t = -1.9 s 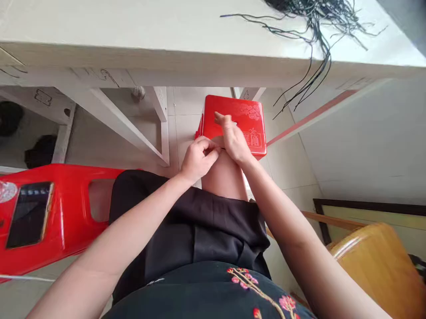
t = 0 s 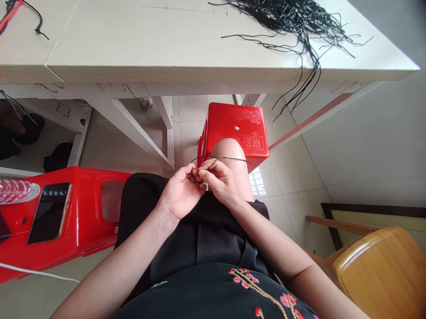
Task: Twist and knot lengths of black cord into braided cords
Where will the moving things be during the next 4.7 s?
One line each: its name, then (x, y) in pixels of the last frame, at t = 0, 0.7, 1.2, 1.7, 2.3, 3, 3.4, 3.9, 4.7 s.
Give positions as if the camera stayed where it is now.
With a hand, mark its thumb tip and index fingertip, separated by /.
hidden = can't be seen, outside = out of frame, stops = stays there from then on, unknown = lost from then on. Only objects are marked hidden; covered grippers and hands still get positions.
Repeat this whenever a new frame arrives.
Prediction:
thin black cord: (202, 165) (211, 167) (213, 168) (213, 170) (230, 169) (234, 194) (233, 212) (235, 200) (234, 191)
left hand: (193, 165)/(191, 168) (209, 170)/(208, 175) (203, 171)/(205, 172) (201, 172)/(200, 175) (214, 173)/(211, 178) (230, 193)/(228, 197) (229, 205)/(227, 210) (228, 200)/(224, 204) (229, 190)/(226, 194)
right hand: (200, 171)/(203, 173) (203, 165)/(199, 167) (207, 161)/(203, 163) (206, 164)/(201, 168) (284, 151)/(280, 156) (243, 202)/(235, 186) (241, 215)/(239, 221) (249, 197)/(249, 200) (241, 194)/(234, 180)

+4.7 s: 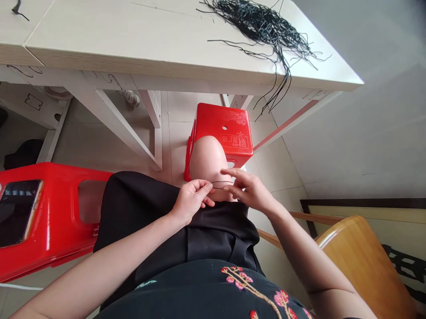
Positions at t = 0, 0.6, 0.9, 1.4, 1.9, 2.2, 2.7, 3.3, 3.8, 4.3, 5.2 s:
thin black cord: (220, 184) (218, 182) (220, 181) (220, 180) (206, 182) (203, 172) (201, 164) (199, 155) (199, 150) stops
left hand: (215, 183)/(212, 188) (210, 184)/(209, 189) (211, 184)/(209, 190) (211, 184)/(209, 189) (209, 181)/(210, 186) (205, 172)/(206, 175) (201, 163)/(200, 165) (199, 154)/(197, 155) (199, 150)/(197, 151) stops
right hand: (226, 186)/(219, 174) (228, 181)/(231, 185) (232, 177)/(238, 182) (233, 170)/(233, 171) (201, 170)/(208, 149) (200, 156)/(207, 136) (192, 139)/(201, 120) (185, 132)/(193, 115) (183, 128)/(192, 114) (183, 129)/(192, 116) (183, 125)/(193, 116)

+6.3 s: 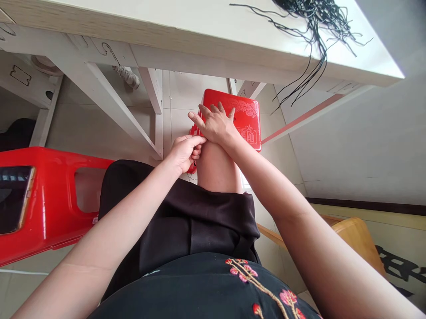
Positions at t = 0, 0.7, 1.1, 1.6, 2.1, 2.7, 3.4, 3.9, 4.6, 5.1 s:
thin black cord: (206, 140) (204, 142) (204, 143) (201, 146) (199, 150) (198, 152) (194, 154) (192, 156) (190, 157) (188, 158)
left hand: (207, 140)/(199, 143) (203, 144)/(201, 146) (205, 146)/(201, 150) (200, 151)/(195, 148) (200, 163)/(196, 154) (192, 162)/(188, 158) (185, 167)/(180, 161) (181, 163)/(180, 164) (175, 169)/(170, 166) (169, 179)/(167, 170)
right hand: (189, 113)/(200, 106) (188, 114)/(201, 106) (188, 115)/(200, 107) (188, 115)/(201, 107) (188, 117)/(201, 108) (188, 118)/(201, 113) (189, 119)/(202, 119) (188, 118)/(203, 125) stops

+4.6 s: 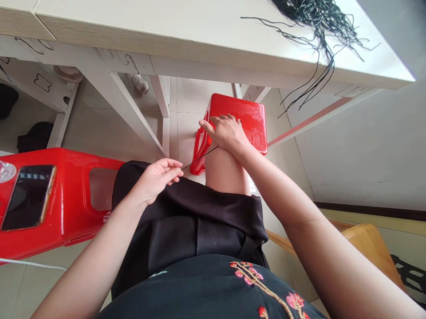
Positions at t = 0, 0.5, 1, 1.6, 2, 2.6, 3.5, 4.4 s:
thin black cord: (199, 158) (197, 159) (196, 161) (212, 147) (213, 144) (221, 127) outside outside
left hand: (186, 169)/(180, 167) (180, 179)/(178, 170) (177, 169)/(176, 166) (219, 152)/(218, 144) (220, 145)/(218, 149) (226, 127)/(223, 130) outside outside
right hand: (200, 121)/(212, 129) (200, 121)/(212, 130) (200, 121)/(212, 130) (200, 120)/(211, 114) (204, 115)/(210, 107) (225, 123)/(218, 119) outside outside

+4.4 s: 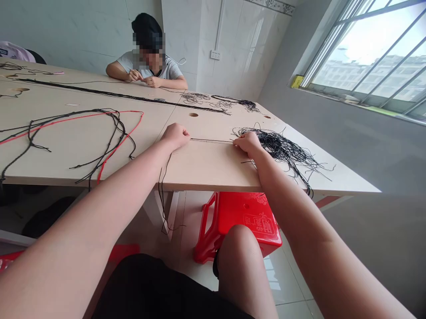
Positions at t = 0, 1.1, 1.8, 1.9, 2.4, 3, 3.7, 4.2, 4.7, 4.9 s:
thin black cord: (196, 139) (197, 140) (196, 139) (197, 140) (197, 141) (216, 238) (230, 274) (237, 289) (235, 297) (232, 298)
left hand: (188, 141)/(190, 140) (186, 143)/(188, 139) (188, 142)/(189, 138) (188, 142)/(189, 138) (187, 143)/(189, 138) (224, 247)/(228, 219) (221, 273)/(223, 272) (237, 292)/(230, 289) (236, 303)/(236, 297) (232, 303)/(235, 295)
right hand: (235, 145)/(237, 144) (235, 146)/(237, 145) (237, 146)/(241, 144) (236, 146)/(240, 144) (235, 146)/(237, 145) (222, 235)/(229, 241) (248, 277)/(239, 274) (237, 309)/(237, 306) (239, 297)/(238, 299) (238, 293)/(237, 294)

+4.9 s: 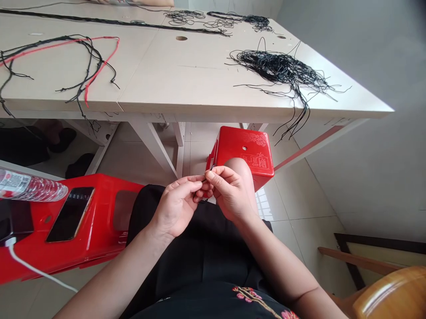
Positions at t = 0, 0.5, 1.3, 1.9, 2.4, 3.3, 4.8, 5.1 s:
thin black cord: (204, 179) (203, 175) (203, 172) (203, 172) (208, 175) (246, 188) (215, 191) (212, 186)
left hand: (204, 182)/(208, 179) (204, 177)/(203, 179) (199, 174)/(202, 180) (198, 173)/(200, 179) (206, 181)/(205, 183) (236, 192)/(226, 188) (215, 191)/(206, 187) (212, 186)/(202, 182)
right hand: (207, 173)/(210, 178) (202, 178)/(206, 180) (202, 178)/(205, 182) (207, 180)/(209, 182) (208, 177)/(216, 176) (288, 176)/(301, 177) (213, 167)/(219, 152) (207, 161)/(215, 146)

